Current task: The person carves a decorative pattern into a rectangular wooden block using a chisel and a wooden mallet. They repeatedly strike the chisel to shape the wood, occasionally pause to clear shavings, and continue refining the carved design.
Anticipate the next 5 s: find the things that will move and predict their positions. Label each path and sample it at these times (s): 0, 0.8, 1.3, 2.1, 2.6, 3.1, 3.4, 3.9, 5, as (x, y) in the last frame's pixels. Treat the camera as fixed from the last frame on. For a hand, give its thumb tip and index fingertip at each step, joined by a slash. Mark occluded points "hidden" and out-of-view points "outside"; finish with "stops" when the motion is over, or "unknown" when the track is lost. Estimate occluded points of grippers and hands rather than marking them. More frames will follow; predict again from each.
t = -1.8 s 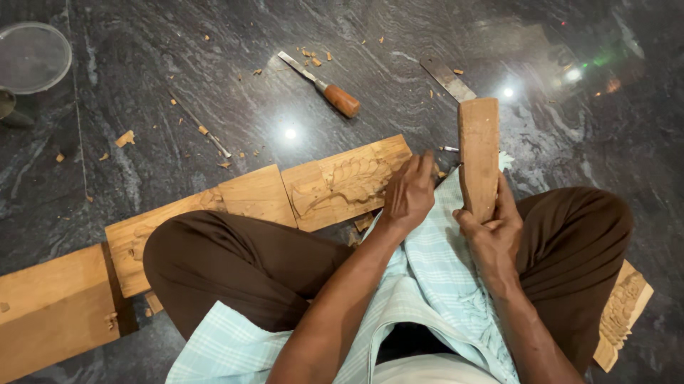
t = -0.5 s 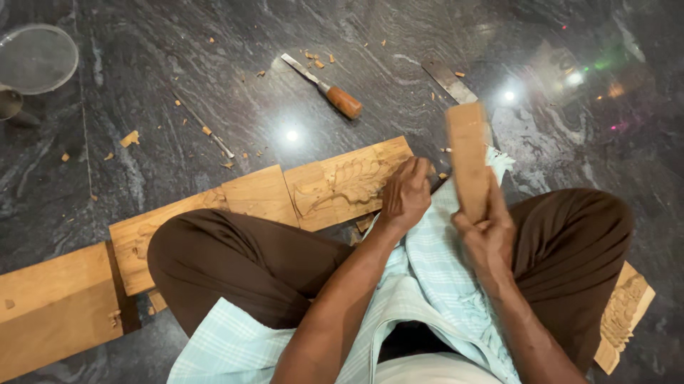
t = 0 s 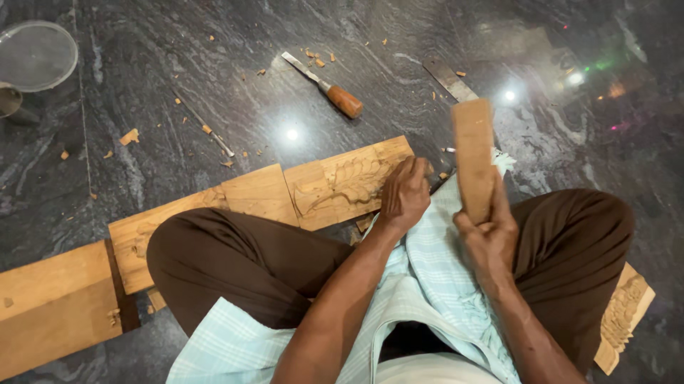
wooden block mallet: (474, 159) (480, 161) (488, 157) (478, 156) (479, 155) (449, 164) (478, 155) (484, 155) (452, 162)
left hand: (421, 176)/(425, 170) (426, 177)/(428, 171) (427, 177)/(427, 169) (423, 173)/(425, 168) (422, 173)/(422, 167) (416, 174)/(417, 165) (435, 178)/(440, 172) (422, 171)/(422, 161) (421, 175)/(424, 162)
right hand: (462, 215)/(498, 171) (453, 201)/(476, 178) (458, 203)/(500, 171) (459, 206)/(492, 166) (463, 208)/(492, 167) (449, 215)/(474, 169) (457, 202)/(474, 176) (460, 205)/(474, 194) (446, 213)/(477, 169)

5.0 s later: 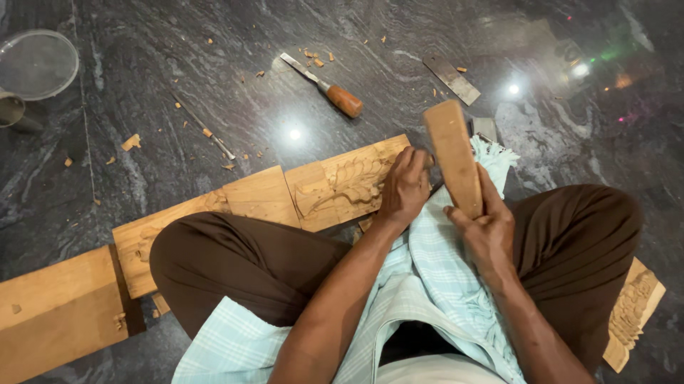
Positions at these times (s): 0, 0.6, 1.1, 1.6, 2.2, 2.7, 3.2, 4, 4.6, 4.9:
wooden block mallet: (454, 158) (474, 151) (462, 153) (446, 158) (481, 146) (450, 155) (453, 155) (478, 145) stops
right hand: (449, 211)/(480, 165) (461, 206)/(484, 162) (457, 205)/(471, 164) (450, 213)/(475, 166) (461, 196)/(474, 182) (447, 204)/(473, 159) (449, 206)/(474, 159) (459, 194)/(486, 154) stops

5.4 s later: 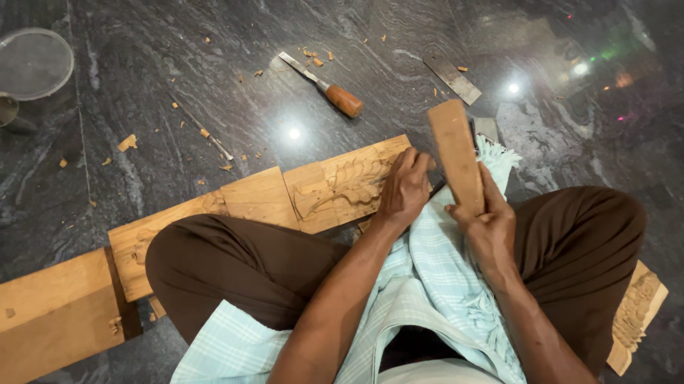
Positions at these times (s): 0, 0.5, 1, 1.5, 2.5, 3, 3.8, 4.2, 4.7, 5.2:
wooden block mallet: (457, 157) (460, 157) (466, 153) (496, 146) (447, 157) (443, 150) (468, 142) (466, 142) (459, 148) (482, 140)
small thin carving chisel: (409, 172) (408, 172) (405, 171) (406, 170) (401, 169) (395, 167) (404, 169) stops
left hand: (423, 171)/(428, 164) (420, 172)/(427, 161) (419, 169)/(428, 162) (419, 170)/(426, 157) (413, 169)/(421, 159) (408, 163)/(415, 150) (418, 170)/(425, 147) (416, 170)/(424, 156) (414, 167)/(419, 157) (418, 168)/(427, 152)
right hand: (449, 207)/(481, 161) (448, 206)/(473, 164) (455, 203)/(480, 166) (464, 197)/(477, 193) (441, 207)/(461, 169) (441, 202)/(463, 160) (450, 190)/(467, 161) (450, 193)/(476, 158) (449, 201)/(468, 164) (459, 190)/(474, 169)

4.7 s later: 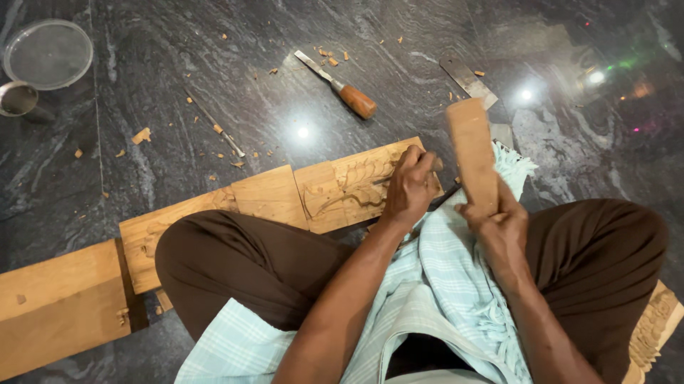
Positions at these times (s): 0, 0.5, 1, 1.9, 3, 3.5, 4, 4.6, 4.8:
wooden block mallet: (473, 156) (497, 149) (496, 149) (457, 160) (450, 152) (437, 153) (488, 142) (459, 150) (449, 152)
small thin carving chisel: (415, 172) (418, 173) (417, 171) (410, 171) (401, 166) (391, 161) (409, 170) (403, 167) (400, 166)
left hand: (427, 173)/(433, 163) (431, 174)/(441, 159) (428, 174)/(438, 162) (423, 171)/(431, 163) (414, 164)/(420, 148) (407, 152)/(409, 141) (430, 169)/(431, 152) (420, 166)/(425, 157) (417, 165)/(421, 154)
right hand: (461, 208)/(481, 173) (472, 198)/(488, 177) (470, 197)/(486, 173) (448, 208)/(471, 168) (446, 202)/(470, 158) (443, 206)/(469, 159) (465, 188)/(480, 164) (452, 201)/(475, 160) (448, 202)/(470, 159)

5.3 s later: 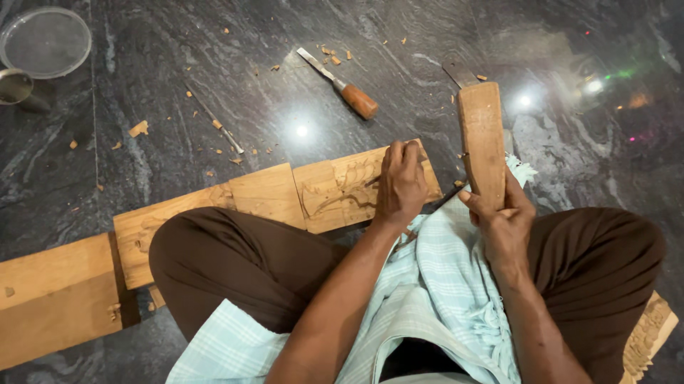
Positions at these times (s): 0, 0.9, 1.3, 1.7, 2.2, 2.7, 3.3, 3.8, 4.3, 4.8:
wooden block mallet: (483, 144) (476, 141) (470, 140) (482, 136) (468, 116) (435, 139) (436, 180) (454, 187) stops
small thin carving chisel: (399, 167) (394, 166) (393, 165) (391, 164) (392, 162) (387, 160) (319, 182) (329, 184) (336, 186) (339, 190)
left hand: (416, 163)/(419, 144) (411, 160)/(415, 142) (412, 161)/(417, 148) (408, 159)/(410, 142) (409, 154)/(408, 142) (404, 153)/(404, 140) (326, 167)/(319, 163) (343, 191)/(342, 190) (346, 197)/(351, 194) (349, 197)/(356, 194)
right hand: (462, 195)/(486, 160) (461, 196)/(485, 157) (458, 195)/(489, 153) (463, 190)/(498, 149) (461, 172)/(485, 127) (452, 190)/(467, 136) (436, 223)/(451, 190) (452, 231)/(464, 196) stops

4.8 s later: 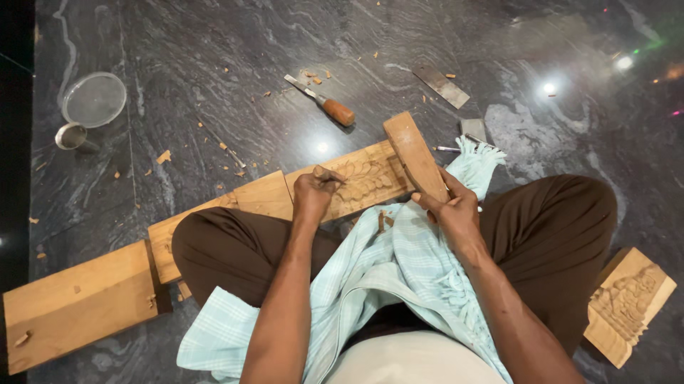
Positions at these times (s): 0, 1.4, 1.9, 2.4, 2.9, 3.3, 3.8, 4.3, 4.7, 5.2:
wooden block mallet: (416, 159) (363, 225) (358, 226) (355, 224) (443, 159) (436, 160) (436, 163) (344, 210) (353, 210) (357, 212)
small thin carving chisel: (326, 177) (328, 194) (331, 192) (331, 191) (303, 169) (316, 173) (323, 175) (336, 188) (341, 184) (343, 186)
left hand: (336, 183)/(342, 179) (343, 192)/(346, 184) (338, 187)/(342, 179) (339, 187)/(345, 178) (329, 170)/(325, 164) (337, 172)/(337, 170) (343, 174)/(343, 171) (348, 178)/(349, 174) stops
right hand: (415, 197)/(430, 167) (397, 245)/(397, 211) (397, 248)/(393, 214) (397, 240)/(387, 212) (429, 200)/(441, 189) (425, 201)/(442, 185) (427, 205)/(445, 182) (393, 232)/(381, 203) (396, 234)/(381, 203) (397, 237)/(384, 206)

